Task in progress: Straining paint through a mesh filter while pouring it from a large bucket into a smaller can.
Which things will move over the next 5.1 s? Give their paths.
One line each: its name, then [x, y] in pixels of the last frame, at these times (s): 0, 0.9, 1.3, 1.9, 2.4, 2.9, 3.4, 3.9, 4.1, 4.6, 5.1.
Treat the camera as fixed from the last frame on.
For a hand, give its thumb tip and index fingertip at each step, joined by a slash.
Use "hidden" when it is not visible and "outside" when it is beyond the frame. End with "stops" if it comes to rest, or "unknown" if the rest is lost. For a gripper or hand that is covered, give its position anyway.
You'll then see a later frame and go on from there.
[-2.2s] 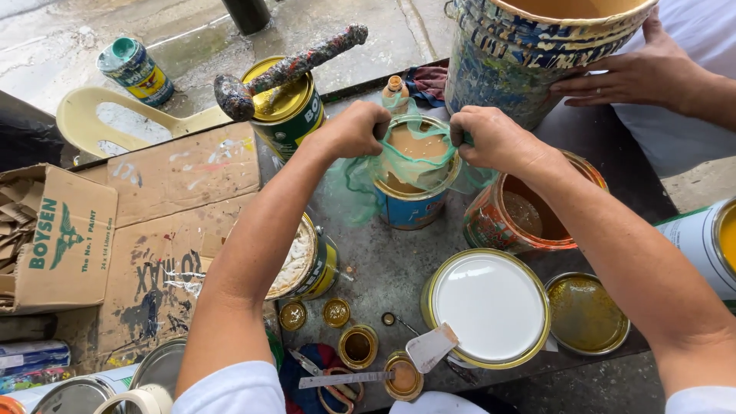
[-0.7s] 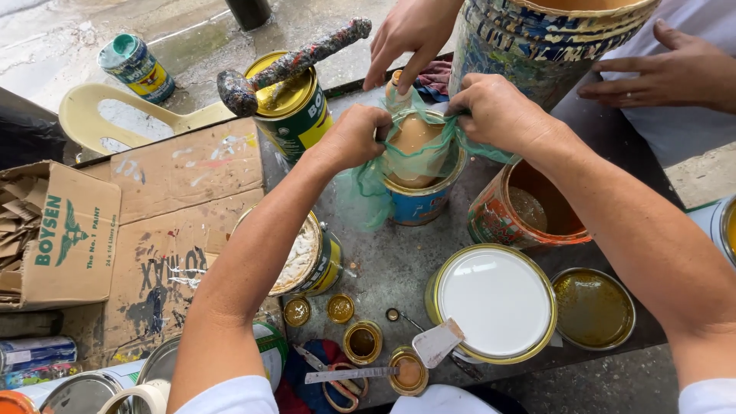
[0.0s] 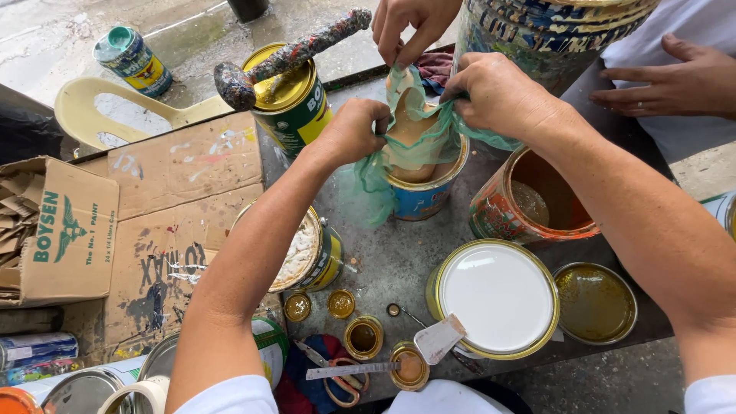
green mesh filter cloth: [414, 136] [420, 137] [419, 136] [422, 137] [423, 134] [417, 133] [417, 136] [411, 112] [409, 100] [413, 90] [414, 91]
left hand: [374, 142]/[374, 135] [385, 135]/[388, 127] [390, 128]/[393, 119] [396, 118]/[402, 109] [396, 112]/[402, 103] [402, 97]/[402, 86] [414, 81]/[410, 58] [382, 126]/[384, 105] [365, 96]/[375, 89] [366, 67]/[375, 51] [371, 62]/[384, 51]
right hand: [461, 101]/[441, 100] [467, 111]/[449, 105] [455, 115]/[438, 110] [455, 109]/[437, 105] [454, 102]/[435, 102] [435, 119]/[423, 117] [431, 122]/[423, 115] [425, 104]/[419, 95] [425, 94]/[422, 85] [428, 81]/[427, 69] [434, 87]/[427, 75]

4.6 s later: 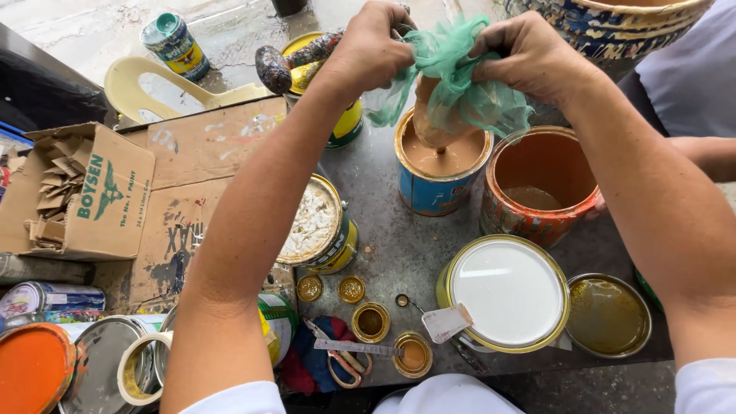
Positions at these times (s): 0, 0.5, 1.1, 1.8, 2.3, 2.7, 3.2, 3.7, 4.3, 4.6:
right hand: [464, 76]/[464, 63] [469, 82]/[463, 69] [468, 71]/[464, 58] [464, 67]/[459, 54] [466, 67]/[463, 53] [468, 65]/[465, 51] stops

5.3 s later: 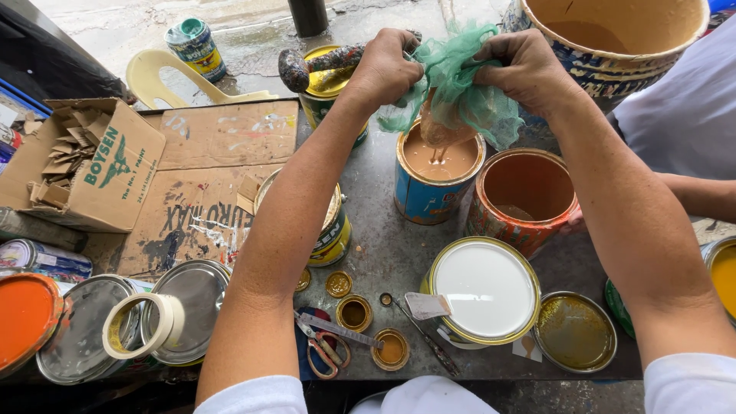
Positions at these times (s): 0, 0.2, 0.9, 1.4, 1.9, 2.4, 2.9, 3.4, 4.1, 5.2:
green mesh filter cloth: [452, 85] [452, 85] [453, 84] [453, 85] [452, 86] [454, 88] [459, 88] [464, 90] [535, 166] [537, 186]
left hand: [415, 71]/[424, 53] [415, 71]/[425, 55] [417, 71]/[428, 61] [416, 73]/[429, 65] [418, 72]/[426, 55] [416, 75]/[428, 63] [419, 76]/[427, 54] [425, 79]/[434, 62] [497, 164]/[513, 131] [546, 142]/[537, 158]
right hand: [466, 76]/[465, 64] [466, 76]/[465, 64] [469, 77]/[466, 63] [467, 77]/[465, 65] [467, 78]/[464, 66] [469, 79]/[466, 67] [472, 81]/[471, 67] [484, 82]/[482, 67] [558, 169]/[558, 165] [558, 176]/[557, 174]

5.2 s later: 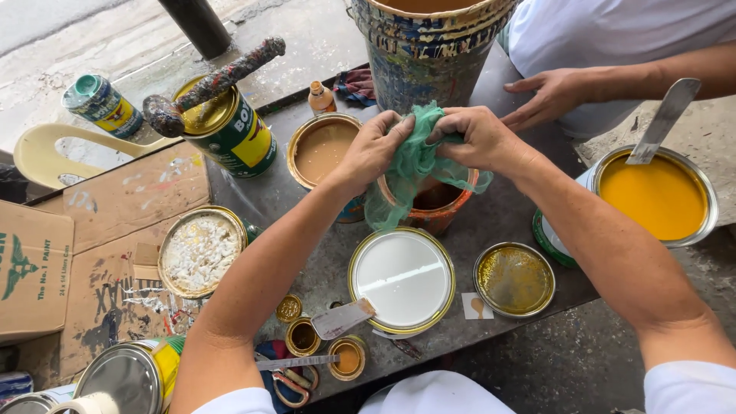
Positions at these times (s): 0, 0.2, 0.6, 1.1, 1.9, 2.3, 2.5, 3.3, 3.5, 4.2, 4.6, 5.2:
green mesh filter cloth: [420, 161] [419, 161] [414, 166] [426, 170] [432, 168] [435, 172] [431, 175] [435, 186] [432, 180] [430, 179] [423, 176] [425, 173]
left hand: [413, 117]/[414, 133] [407, 104]/[411, 125] [392, 100]/[396, 118] [407, 115]/[408, 127] [407, 128]/[408, 127] [398, 162]/[401, 159] [393, 175]/[397, 172] [391, 204]/[391, 184] [391, 203]/[387, 180] [385, 199]/[372, 182] [382, 194]/[372, 179] [373, 176]/[395, 157]
right hand: [435, 146]/[432, 145] [438, 146]/[434, 144] [463, 146]/[457, 140] [502, 162]/[480, 148] [501, 168]/[484, 168] [503, 169]/[485, 168] [504, 170]/[485, 169] [442, 153]/[440, 142] [423, 135]/[420, 134] [423, 147]/[424, 151] [421, 131]/[411, 134] [409, 123]/[400, 118]

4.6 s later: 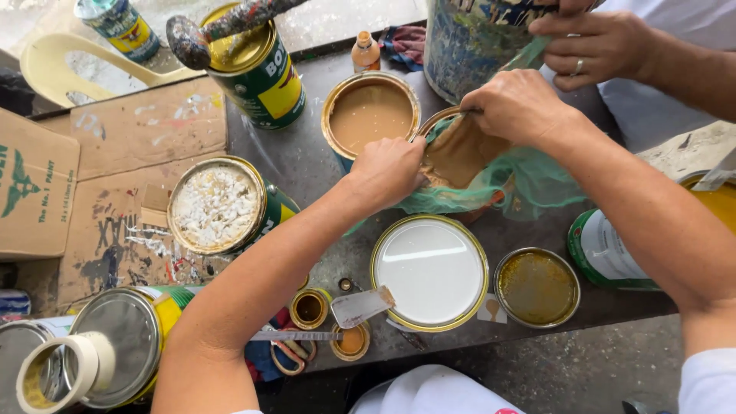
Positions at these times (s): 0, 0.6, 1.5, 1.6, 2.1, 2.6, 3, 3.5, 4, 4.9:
green mesh filter cloth: [469, 163] [471, 160] [466, 162] [466, 162] [467, 156] [484, 131] [501, 139] [486, 152] stops
left hand: [421, 176]/[413, 158] [413, 154]/[440, 137] [415, 177]/[404, 153] [404, 185]/[399, 154] [401, 193]/[406, 155] [404, 193]/[406, 147] [399, 194]/[405, 148] [394, 203]/[411, 146] [399, 207]/[410, 152] [414, 195]/[411, 128]
right hand: [476, 112]/[463, 113] [467, 100]/[456, 93] [470, 99]/[461, 91] [471, 103]/[461, 96] [490, 154]/[488, 118] [511, 168]/[497, 149] [596, 186]/[570, 164] [542, 221]/[513, 195] [507, 187]/[512, 194] [525, 203]/[497, 173]

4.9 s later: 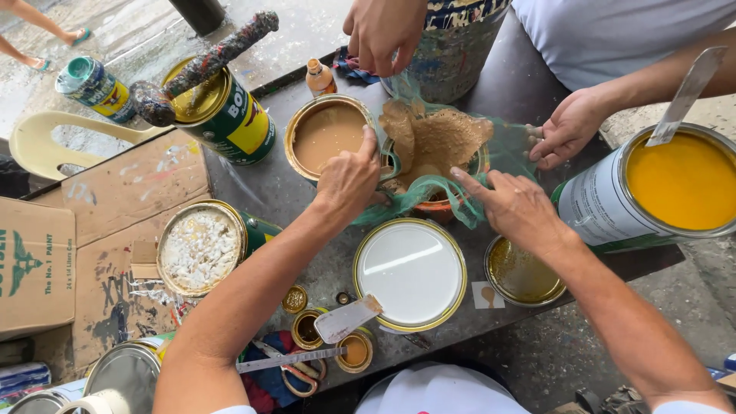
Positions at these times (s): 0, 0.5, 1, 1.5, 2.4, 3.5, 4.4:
green mesh filter cloth: [437, 152] [432, 158] [431, 159] [428, 165] [408, 173] [433, 152] [428, 160]
left hand: [384, 204]/[366, 143] [381, 208]/[365, 149] [359, 168]/[358, 155] [360, 172]/[366, 166] [357, 144]/[354, 140] [392, 178]/[388, 173] [416, 205]/[400, 175]
right hand: [486, 192]/[452, 170] [473, 216]/[436, 207] [465, 223]/[444, 215] [446, 213]/[448, 200] [476, 208]/[468, 197] [471, 203]/[474, 197] [460, 191]/[472, 169]

